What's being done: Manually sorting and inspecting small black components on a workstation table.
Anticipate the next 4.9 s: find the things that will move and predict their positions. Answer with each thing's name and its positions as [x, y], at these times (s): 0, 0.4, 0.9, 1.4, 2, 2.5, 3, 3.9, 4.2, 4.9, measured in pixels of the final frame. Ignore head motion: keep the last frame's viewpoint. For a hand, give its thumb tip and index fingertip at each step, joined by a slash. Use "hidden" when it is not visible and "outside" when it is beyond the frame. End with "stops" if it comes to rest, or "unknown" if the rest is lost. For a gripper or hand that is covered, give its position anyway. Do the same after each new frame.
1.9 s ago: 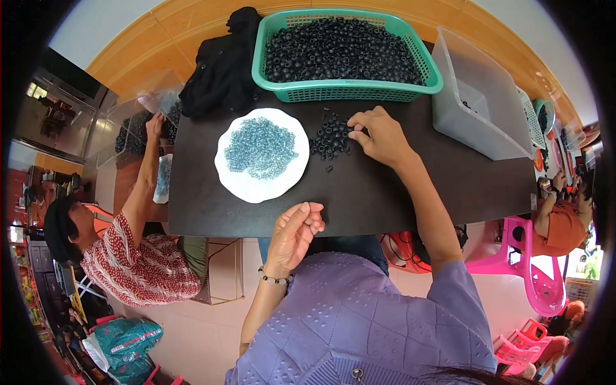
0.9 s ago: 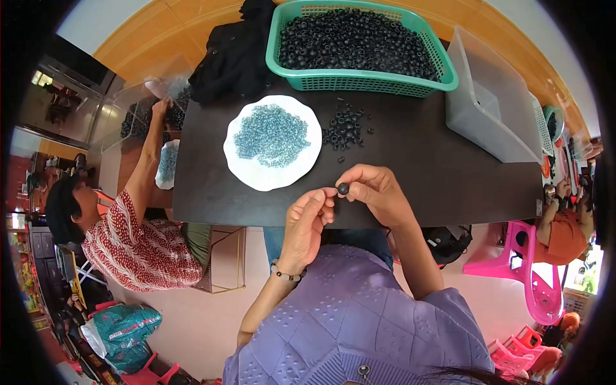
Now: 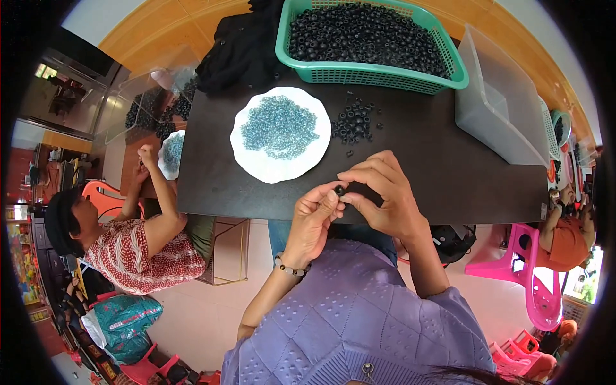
round black hollow bead: [340, 191] [339, 196] [331, 195] [322, 193] [329, 202] [333, 198] hidden hidden [331, 195] [354, 194]
left hand: [332, 193]/[341, 185] [332, 196]/[345, 188] [331, 198]/[346, 191] [318, 193]/[330, 193] [325, 198]/[334, 201] [329, 195]/[337, 199] [334, 195]/[341, 197] [327, 196]/[336, 197] [327, 195]/[336, 197] [349, 189]/[362, 203]
right hand: [351, 196]/[346, 178] [348, 204]/[344, 188] [347, 205]/[342, 193] [387, 124]/[386, 114] [373, 107]/[370, 100] [355, 123]/[352, 114] [325, 130]/[319, 122] [313, 127]/[304, 119] [309, 129]/[302, 120] [314, 126]/[309, 116]

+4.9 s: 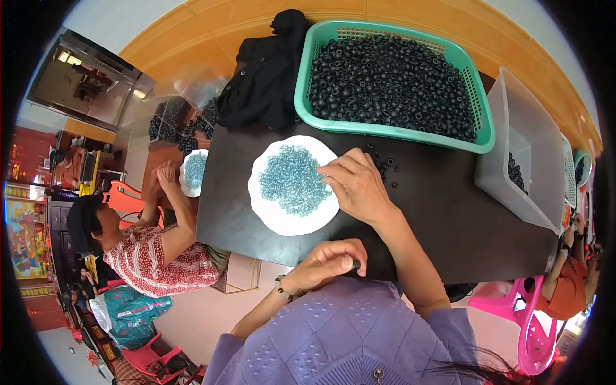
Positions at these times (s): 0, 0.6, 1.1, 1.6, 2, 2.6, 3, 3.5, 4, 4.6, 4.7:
round black hollow bead: [356, 265] [313, 254] [315, 237] [318, 231] [320, 227] [321, 245] [313, 248] [315, 247] stops
left hand: [351, 263]/[363, 270] [306, 253]/[322, 255] [305, 236]/[324, 235] [309, 231]/[329, 229] [308, 224]/[328, 227] [310, 240]/[329, 244] [303, 245]/[320, 249] [306, 245]/[322, 244] stops
right hand: [331, 181]/[327, 172] [339, 175]/[332, 169] [338, 176]/[333, 169] [338, 173]/[335, 168] [328, 177]/[326, 174] [338, 168]/[335, 161] [302, 203]/[298, 200] [299, 205]/[296, 203] [305, 197]/[301, 194] [294, 207]/[293, 204] [295, 205]/[292, 203]

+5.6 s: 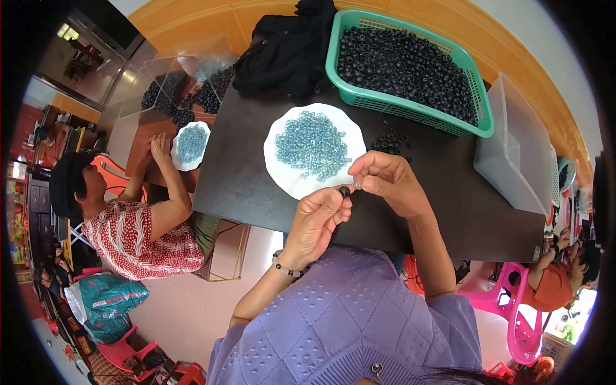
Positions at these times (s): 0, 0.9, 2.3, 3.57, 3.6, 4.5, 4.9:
round black hollow bead: [345, 192] hidden [360, 193] [399, 208] [399, 209] [397, 214] [397, 215]
left hand: [332, 193]/[347, 191] [357, 200]/[365, 197] [353, 190]/[364, 194] [387, 203]/[400, 209] [389, 204]/[402, 210] [387, 209]/[392, 219] [389, 210]/[393, 221]
right hand: [362, 181]/[352, 171] [370, 199]/[373, 182] [403, 156]/[407, 153] [416, 216]/[416, 210] [419, 218]/[418, 211] [407, 225]/[413, 215] [408, 223]/[413, 215]

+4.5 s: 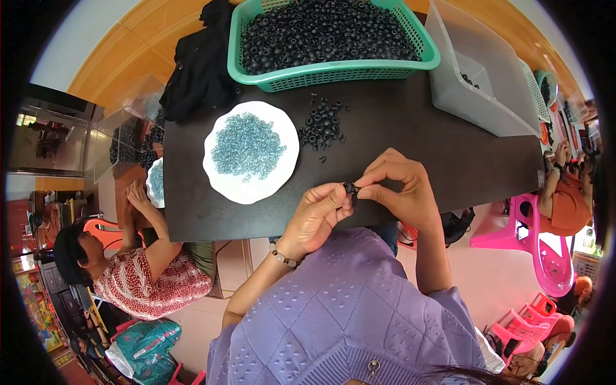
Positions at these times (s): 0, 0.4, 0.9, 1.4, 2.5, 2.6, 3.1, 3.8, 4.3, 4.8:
round black hollow bead: [348, 188] [349, 189] [343, 186] [338, 184] [340, 185] [340, 185] [342, 188] [349, 195] [352, 199] [352, 221]
small black plug: [356, 190] [356, 189] [359, 186] [354, 185] [347, 185] [347, 185] [348, 188] [355, 195] [357, 199] [356, 221]
left hand: [336, 186]/[345, 195] [338, 187]/[348, 196] [333, 185]/[349, 187] [327, 184]/[344, 184] [327, 183]/[337, 193] [327, 184]/[338, 194] [330, 187]/[340, 197] [342, 196]/[349, 193] [342, 200]/[348, 196] [348, 221]/[351, 217]
right hand: [360, 197]/[364, 185] [361, 194]/[364, 184] [363, 191]/[364, 180] [363, 186]/[357, 178] [352, 190]/[354, 183] [353, 190]/[354, 182] [354, 191]/[354, 183] [361, 201]/[337, 185] [361, 206]/[343, 191] [356, 228]/[344, 212]

